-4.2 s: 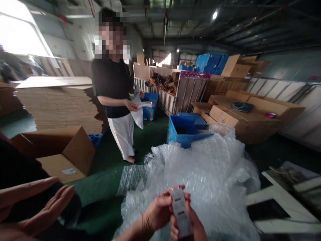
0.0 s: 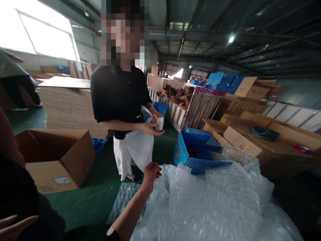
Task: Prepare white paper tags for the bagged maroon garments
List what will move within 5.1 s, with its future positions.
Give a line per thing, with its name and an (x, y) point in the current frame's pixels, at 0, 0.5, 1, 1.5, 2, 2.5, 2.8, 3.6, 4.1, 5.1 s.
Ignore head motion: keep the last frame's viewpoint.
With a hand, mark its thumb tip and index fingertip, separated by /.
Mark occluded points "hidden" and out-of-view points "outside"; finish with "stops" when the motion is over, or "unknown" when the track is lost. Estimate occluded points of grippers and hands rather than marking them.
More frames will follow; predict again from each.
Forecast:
flat white paper tag: (160, 124) (148, 163) (183, 208) outside outside hidden hidden hidden outside outside
left hand: (159, 165)/(159, 165) (155, 161)/(155, 157) (196, 224)/(204, 227) unknown

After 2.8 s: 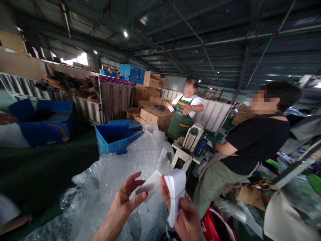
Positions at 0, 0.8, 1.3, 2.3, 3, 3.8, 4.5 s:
rubber-banded bundle of white tags: (175, 195) (187, 182) (156, 188) (124, 174) (120, 175) (118, 178) (157, 178)
flat white paper tag: (149, 186) (160, 176) (151, 163) (120, 154) (118, 158) (123, 160) (133, 157)
left hand: (147, 193)/(143, 175) (155, 181)/(153, 184) (146, 166)/(144, 170) (113, 158)/(112, 161) (111, 162)/(110, 166) (114, 163)/(113, 168) (124, 158)/(122, 165)
right hand: (183, 200)/(176, 180) (191, 183)/(183, 172) (162, 197)/(160, 186) (128, 177)/(125, 177) (124, 177)/(125, 178) (122, 186)/(123, 178) (156, 162)/(144, 161)

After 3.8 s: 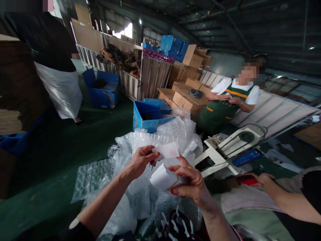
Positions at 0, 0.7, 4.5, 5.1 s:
rubber-banded bundle of white tags: (167, 179) (228, 212) hidden hidden
flat white paper tag: (166, 151) (185, 158) hidden hidden
left hand: (160, 154)/(157, 157) (177, 159)/(172, 164) unknown
right hand: (173, 193)/(172, 180) (224, 184)/(201, 171) unknown

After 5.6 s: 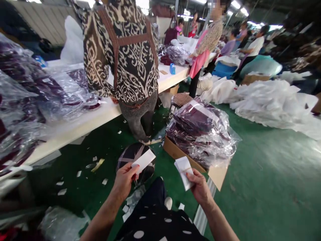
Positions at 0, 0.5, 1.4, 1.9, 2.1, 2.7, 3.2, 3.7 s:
rubber-banded bundle of white tags: (185, 172) (181, 113) (171, 81) (168, 73) (166, 71) (165, 67) (162, 66) (158, 63)
flat white paper tag: (143, 161) (161, 100) (166, 67) (163, 57) (159, 55) (154, 69) (159, 76) (159, 76)
left hand: (141, 164)/(140, 168) (157, 99)/(157, 103) (164, 64)/(163, 67) (161, 55)/(160, 57) (158, 53)/(157, 55) (153, 66)/(153, 69) (158, 75)/(158, 76) (148, 68)/(147, 67)
right hand: (188, 175)/(187, 172) (182, 114)/(181, 114) (171, 80)/(170, 81) (169, 72)/(169, 74) (167, 70)/(166, 72) (165, 66)/(165, 67) (163, 65)/(162, 67) (159, 63)/(158, 64)

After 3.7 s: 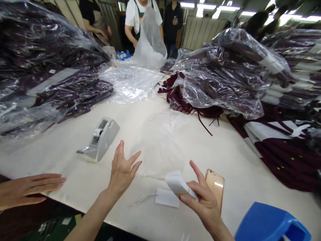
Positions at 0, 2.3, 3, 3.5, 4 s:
rubber-banded bundle of white tags: (181, 187) hidden hidden (181, 154) (155, 73)
large translucent white plastic bag: (149, 44) (149, 44) (149, 44) (142, 38) (166, 91)
left hand: (137, 162)/(139, 154) (107, 28)/(95, 28) unknown

